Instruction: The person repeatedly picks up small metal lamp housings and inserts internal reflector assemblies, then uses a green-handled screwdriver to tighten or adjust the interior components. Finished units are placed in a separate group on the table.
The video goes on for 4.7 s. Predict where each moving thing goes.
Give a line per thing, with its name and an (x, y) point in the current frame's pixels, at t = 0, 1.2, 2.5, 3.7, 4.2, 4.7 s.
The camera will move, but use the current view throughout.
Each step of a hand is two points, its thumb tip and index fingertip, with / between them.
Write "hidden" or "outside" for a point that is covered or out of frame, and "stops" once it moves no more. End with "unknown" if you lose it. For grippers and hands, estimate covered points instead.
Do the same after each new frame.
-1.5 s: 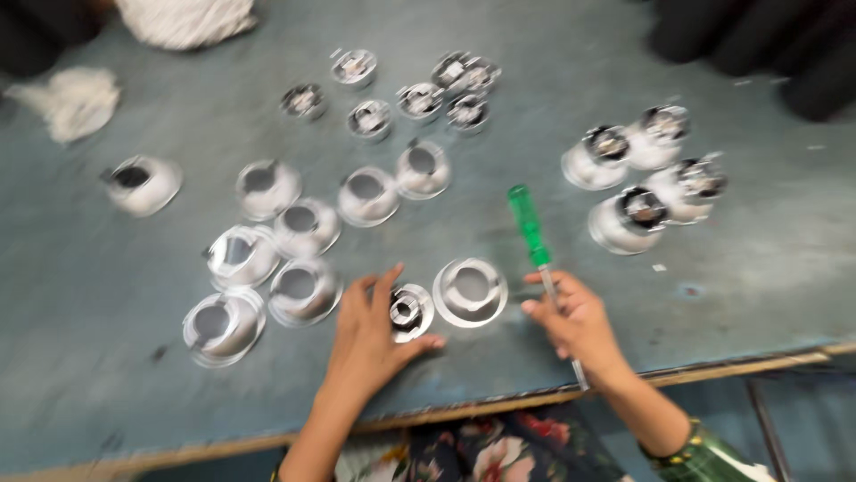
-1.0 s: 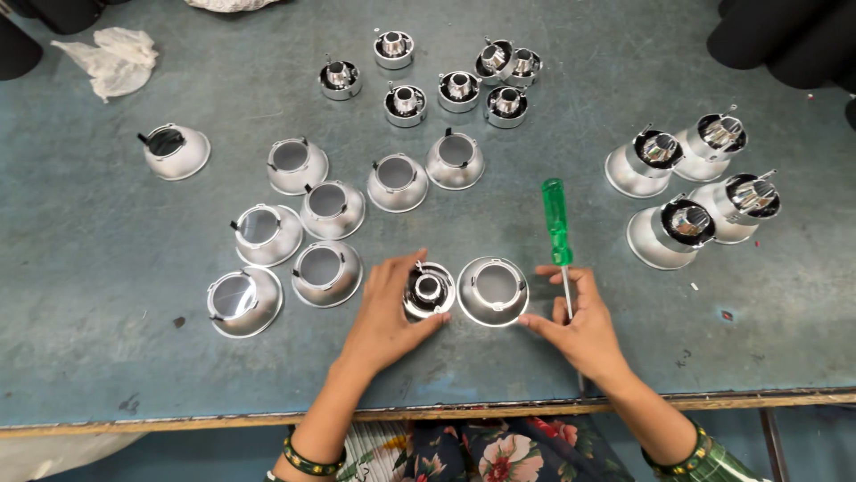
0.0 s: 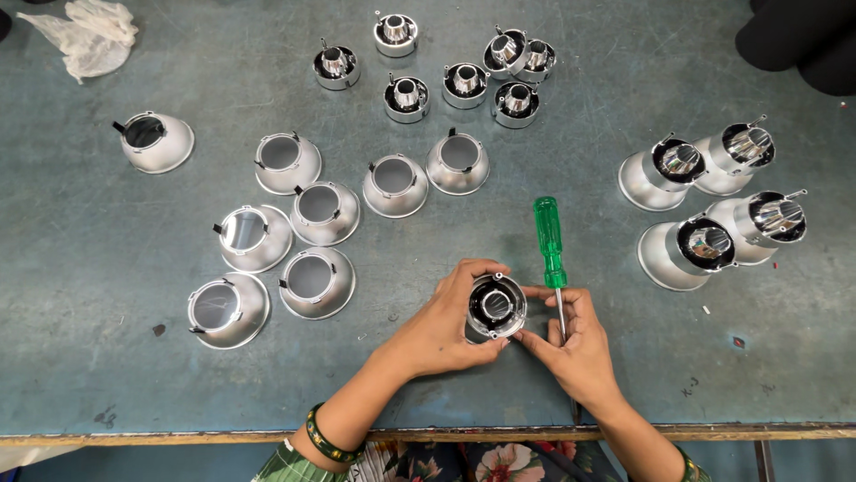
green-handled screwdriver: (558, 292) (515, 332) (542, 280) (637, 382) (573, 338) (535, 274)
left hand: (504, 348)/(499, 266) (493, 354)/(491, 328) (508, 323)/(493, 270) (531, 341)/(491, 279) (528, 337)/(489, 276) (538, 388)/(465, 296)
right hand: (520, 333)/(552, 306) (504, 348)/(515, 344) (537, 303)/(530, 288) (617, 399)/(624, 366) (589, 370)/(588, 333) (539, 294)/(519, 274)

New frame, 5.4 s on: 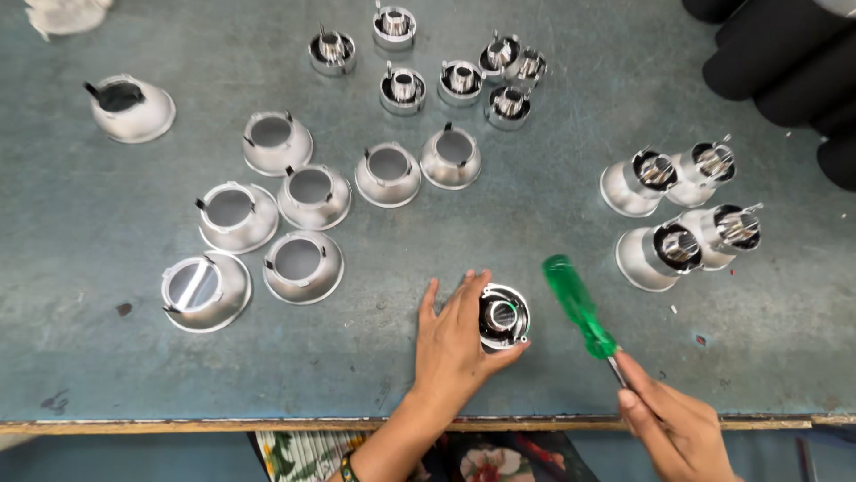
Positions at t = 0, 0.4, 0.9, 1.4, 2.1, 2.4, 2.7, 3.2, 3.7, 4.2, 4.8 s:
green-handled screwdriver: (613, 361) (585, 359) (574, 352) (528, 286) (665, 388) (617, 385) (567, 372) (577, 310) (620, 301) (579, 309) (601, 294)
chrome reflector insert: (500, 316) (502, 320) (502, 320) (502, 313) (504, 311) (504, 311) (504, 310) (500, 308) (572, 135) (658, 124) (662, 124)
silver cone lamp housing: (498, 321) (498, 326) (500, 326) (494, 319) (501, 319) (500, 320) (498, 319) (491, 324) (575, 162) (639, 146) (641, 140)
left hand: (525, 347)/(485, 276) (519, 355)/(486, 280) (520, 357)/(485, 282) (531, 378)/(467, 298) (524, 351)/(493, 279) (524, 357)/(493, 283) (512, 352)/(483, 281) (492, 349)/(472, 269) (552, 169)/(525, 108) (654, 152)/(636, 97) (507, 121)/(509, 81)
right hand: (615, 394)/(614, 355) (620, 397)/(620, 366) (599, 384)/(593, 352) (532, 312)/(519, 289) (613, 413)/(613, 377) (612, 414)/(614, 379) (583, 404)/(580, 376) (582, 343)/(578, 307) (613, 326)/(612, 294) (568, 332)/(579, 305) (589, 311)/(600, 280)

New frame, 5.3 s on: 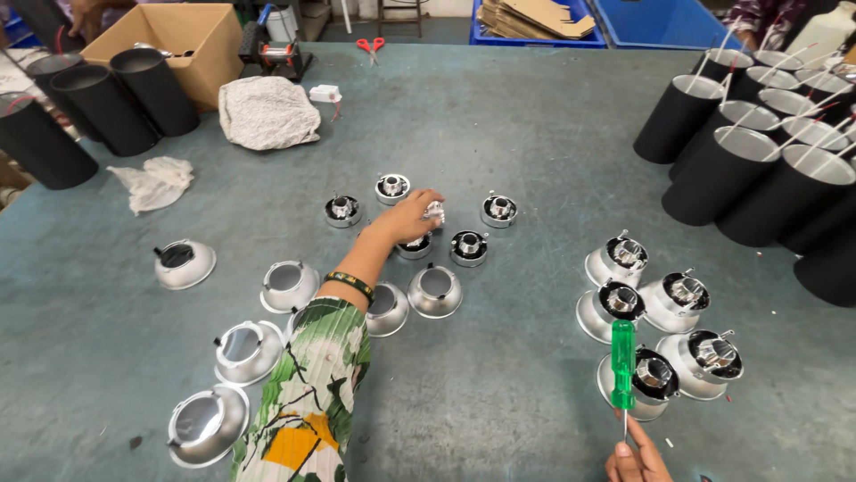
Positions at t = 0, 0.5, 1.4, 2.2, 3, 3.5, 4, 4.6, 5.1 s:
green-handled screwdriver: (625, 418) (622, 440) (623, 422) (617, 403) (622, 413) (562, 382) (501, 406) (512, 414) (509, 424)
silver cone lamp housing: (435, 291) (435, 291) (435, 291) (439, 289) (490, 385) (490, 385) (468, 434) (468, 439) (467, 441)
chrome reflector insert: (468, 248) (468, 248) (468, 248) (468, 248) (471, 249) (468, 339) (446, 439) (458, 432) (454, 431)
chrome reflector insert: (431, 213) (463, 218) (430, 226) stops
chrome reflector insert: (392, 189) (392, 189) (393, 187) (376, 214) stops
left hand: (453, 221)/(457, 190) (482, 211)/(471, 179) (417, 194)/(404, 164) (450, 297)/(448, 257) (460, 260)/(499, 237) (486, 355)/(479, 304) (473, 463)/(456, 385) (485, 467)/(455, 391) (495, 473)/(449, 393)
right hand: (613, 442)/(618, 402) (596, 443)/(604, 399) (595, 417)/(596, 380) (611, 436)/(613, 403) (596, 439)/(607, 405) (532, 423)/(548, 377) (488, 458)/(499, 402) (495, 471)/(501, 409) (499, 479)/(499, 420)

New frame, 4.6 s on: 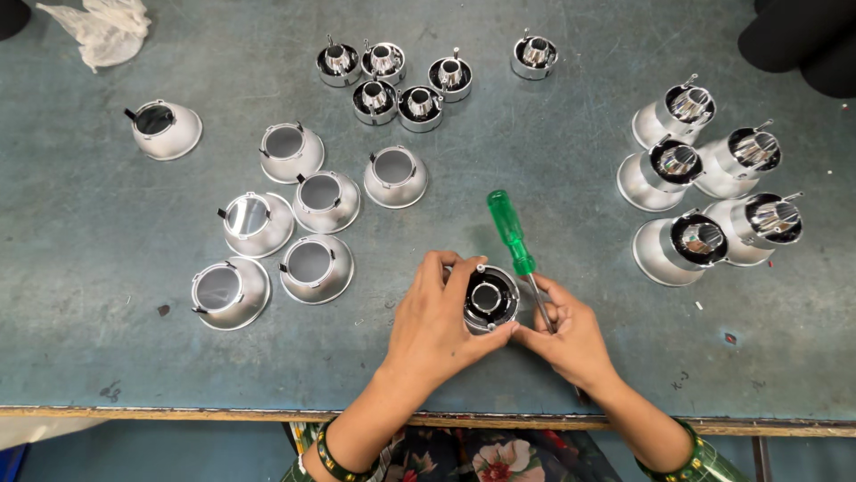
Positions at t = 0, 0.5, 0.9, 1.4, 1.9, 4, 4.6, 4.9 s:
green-handled screwdriver: (532, 283) (528, 291) (532, 295) (524, 300) (524, 300) (526, 282) (559, 256) (538, 217)
silver cone lamp housing: (490, 305) (488, 307) (493, 316) (484, 323) (494, 324) hidden (495, 316) (491, 323)
left hand: (510, 329)/(480, 261) (520, 334)/(474, 262) (523, 351)/(488, 268) (512, 370)/(487, 267) (519, 352)/(497, 271) (509, 312)/(517, 279) (514, 346)/(490, 288) (496, 303)/(481, 267)
right hand: (514, 332)/(522, 278) (517, 338)/(519, 288) (516, 343)/(525, 290) (513, 351)/(515, 298) (515, 354)/(517, 294) (517, 275)/(508, 258) (555, 265)/(558, 244) (554, 286)/(559, 232)

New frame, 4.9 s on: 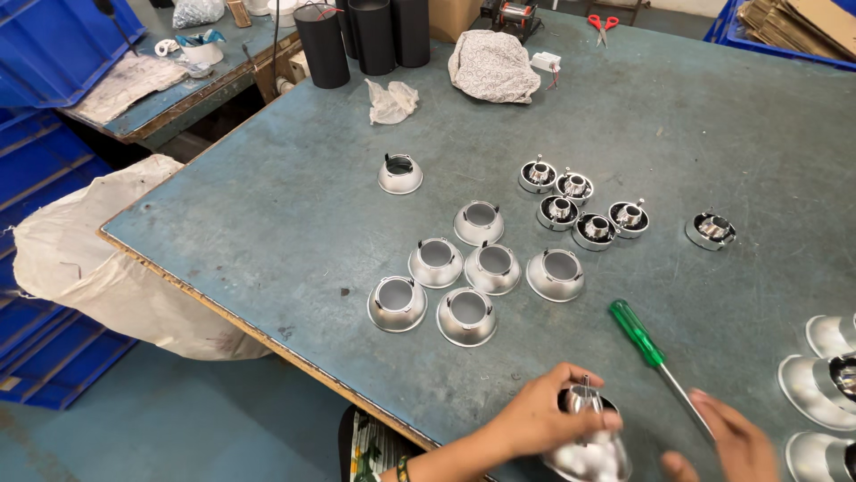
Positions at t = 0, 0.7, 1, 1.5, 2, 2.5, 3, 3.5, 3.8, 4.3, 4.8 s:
silver cone lamp housing: (588, 449) (591, 397) (587, 386) (589, 408) (530, 350) (555, 382) (577, 410) (601, 448) outside outside outside
chrome reflector insert: (584, 406) (595, 363) (593, 353) (594, 372) (536, 313) (563, 350) (582, 373) (608, 404) (643, 442) (658, 456) (652, 450)
left hand: (611, 429)/(595, 389) (561, 360)/(583, 345) (552, 344)/(572, 340) (546, 365)/(571, 360) (495, 325)/(519, 317) (525, 332)/(545, 323) (521, 360)/(556, 359) (569, 419)/(591, 385) (580, 468)/(616, 434) outside/(631, 466) outside/(624, 449)
right hand: (659, 450)/(683, 397) (647, 387)/(620, 366) (634, 370)/(617, 352) (637, 400)/(623, 372) (580, 387)/(593, 335) (549, 392)/(588, 349) (634, 410)/(611, 370) (656, 438)/(646, 393) outside/(685, 440) outside/(715, 460) outside/(644, 385)

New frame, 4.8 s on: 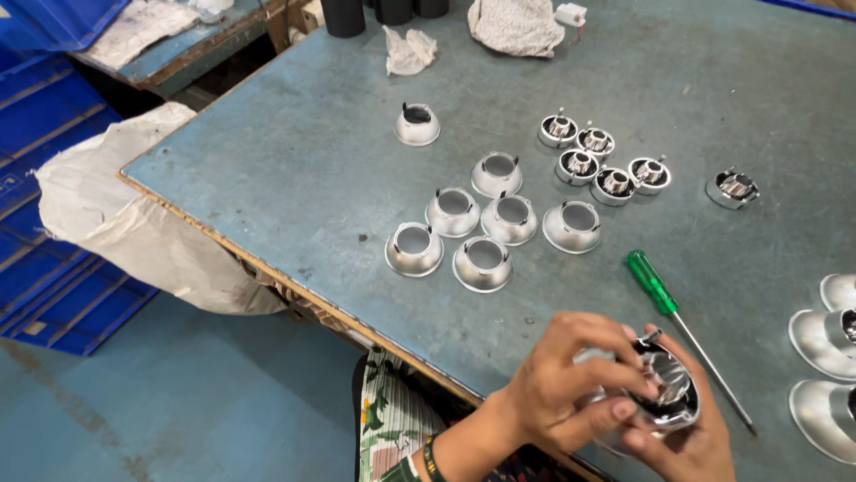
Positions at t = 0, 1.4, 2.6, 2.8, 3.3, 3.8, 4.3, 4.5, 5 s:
green-handled screwdriver: (685, 332) (685, 332) (646, 417) (641, 405) (639, 404) (689, 411) (672, 387) (620, 338) (599, 291)
silver cone lamp housing: (639, 415) (593, 383) (562, 343) (564, 348) (566, 348) (567, 349) (571, 342) (581, 338) (570, 358)
chrome reflector insert: (662, 384) (601, 372) (569, 336) (570, 341) (571, 341) (572, 342) (575, 335) (585, 331) (581, 340)
left hand: (636, 412)/(638, 377) (605, 407)/(606, 332) (587, 373)/(563, 300) (586, 376)/(560, 304) (588, 376)/(563, 306) (589, 374)/(563, 305) (590, 376)/(565, 304) (607, 366)/(573, 293) (585, 385)/(557, 320)
right hand: (624, 427)/(655, 333) (599, 388)/(620, 342) outside/(690, 478) outside/(681, 478) outside/(669, 473) outside/(693, 460) (656, 458)/(642, 424) (617, 399)/(602, 375) (615, 333)/(593, 321)

